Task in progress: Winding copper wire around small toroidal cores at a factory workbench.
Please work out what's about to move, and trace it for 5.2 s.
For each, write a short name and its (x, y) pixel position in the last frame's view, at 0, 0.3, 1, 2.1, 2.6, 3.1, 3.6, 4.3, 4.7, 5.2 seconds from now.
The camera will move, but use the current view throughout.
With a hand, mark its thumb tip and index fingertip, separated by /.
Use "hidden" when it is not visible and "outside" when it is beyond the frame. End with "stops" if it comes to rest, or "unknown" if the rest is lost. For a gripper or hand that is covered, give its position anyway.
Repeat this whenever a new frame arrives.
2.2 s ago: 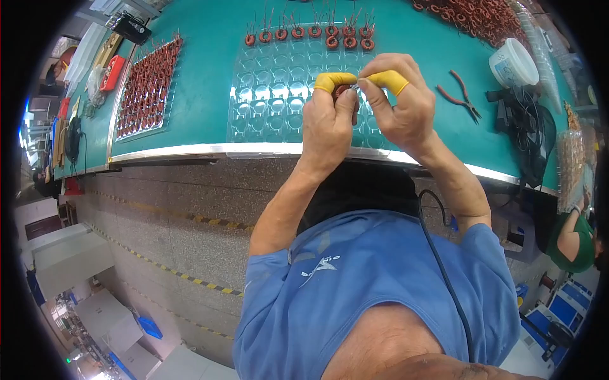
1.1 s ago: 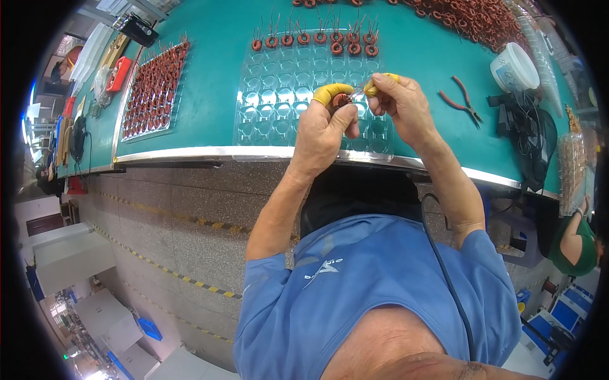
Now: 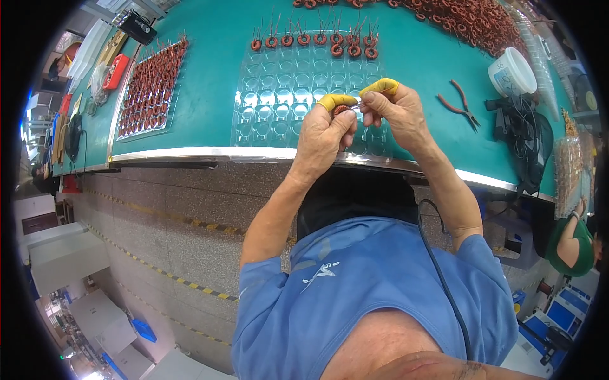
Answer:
copper-wound toroidal coil: (342, 111) (340, 104) (344, 101) (288, 107) (315, 42) (320, 50) (310, 49) (302, 47) stops
copper-wound toroidal coil: hidden hidden hidden hidden hidden hidden outside (400, 28) (430, 32) (358, 53)
left hand: (353, 112)/(355, 104) (349, 103)/(347, 97) (359, 113)/(343, 93) (287, 99)/(295, 91) (317, 35)/(311, 33) (320, 48)/(318, 42) (295, 67)/(298, 55) outside/(550, 352) (423, 53)/(413, 31) (346, 37)/(376, 44)
right hand: (369, 92)/(360, 97) (375, 90)/(370, 104) (361, 97)/(369, 106) (372, 69)/(368, 67) (400, 53)/(397, 52) (390, 6)/(390, 3) (383, 2)/outside (401, 30)/(401, 21) (426, 40)/(437, 25) (402, 61)/(411, 28)

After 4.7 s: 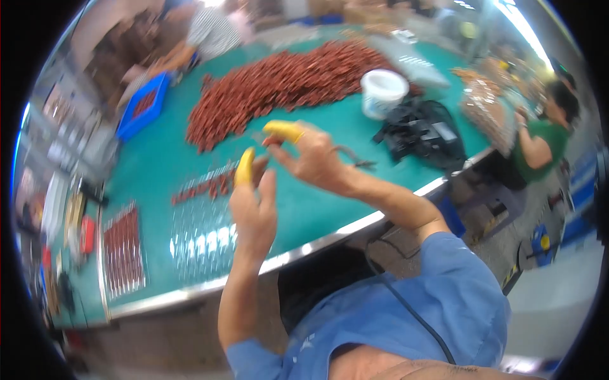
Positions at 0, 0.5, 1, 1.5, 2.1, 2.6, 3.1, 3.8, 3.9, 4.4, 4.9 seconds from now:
copper-wound toroidal coil: (271, 142) (241, 186) (253, 196) (257, 197) (261, 200) (258, 202) (253, 198) (254, 204) (250, 207) (259, 219) (259, 210)
left hand: (268, 166)/(260, 150) (227, 180)/(249, 172) (238, 188)/(259, 188) (265, 195)/(260, 181) (266, 197)/(269, 188) (261, 196)/(263, 190) (258, 194)/(260, 187) (261, 201)/(259, 192) (255, 203)/(257, 197) (251, 208)/(268, 217) (266, 210)/(268, 200)
right hand: (272, 149)/(273, 132) (266, 176)/(256, 151) (267, 188)/(263, 183) (269, 186)/(272, 181) (278, 186)/(278, 185) (272, 185)/(273, 188) (272, 177)/(269, 183) (272, 179)/(268, 194) (269, 186)/(267, 186) (265, 197)/(264, 199) (268, 191)/(270, 198)

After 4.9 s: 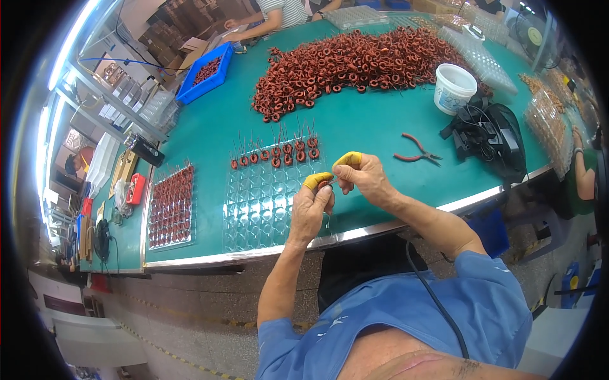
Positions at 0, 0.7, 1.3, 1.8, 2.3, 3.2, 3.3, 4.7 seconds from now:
copper-wound toroidal coil: (323, 185) (326, 185) (311, 181) (322, 183) (317, 171) (323, 172) (324, 172) (329, 202)
left hand: (330, 187)/(333, 177) (328, 182)/(336, 177) (317, 178)/(318, 170) (333, 190)/(326, 176) (323, 174)/(318, 165) (327, 172)/(330, 164) (327, 172)/(331, 165) (338, 198)/(338, 193)
right hand: (335, 168)/(335, 175) (337, 172)/(334, 167) (349, 155)/(344, 158) (335, 166)/(336, 178) (330, 162)/(334, 167) (334, 162)/(329, 161) (335, 162)/(330, 161) (339, 162)/(338, 169)

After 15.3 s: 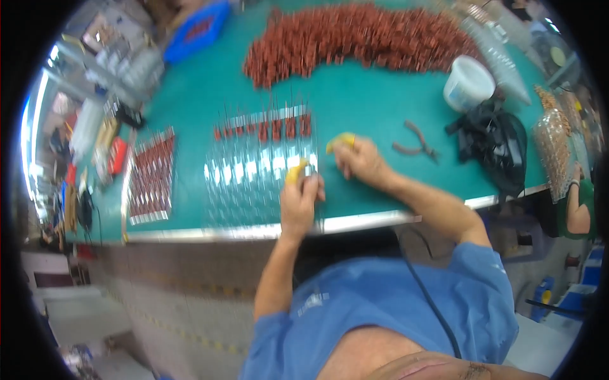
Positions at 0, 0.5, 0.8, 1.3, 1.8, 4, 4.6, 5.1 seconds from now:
copper-wound toroidal coil: (306, 176) (316, 180) (315, 182) (306, 174) (311, 178) (236, 133) stops
left hand: (314, 177)/(312, 162) (320, 179)/(321, 169) (318, 178)/(322, 171) (310, 175)/(309, 162) (316, 176)/(321, 168) unknown
right hand: (335, 147)/(331, 153) (328, 155)/(325, 164) (328, 158)/(326, 165) (336, 147)/(332, 158) (331, 157)/(329, 167) stops

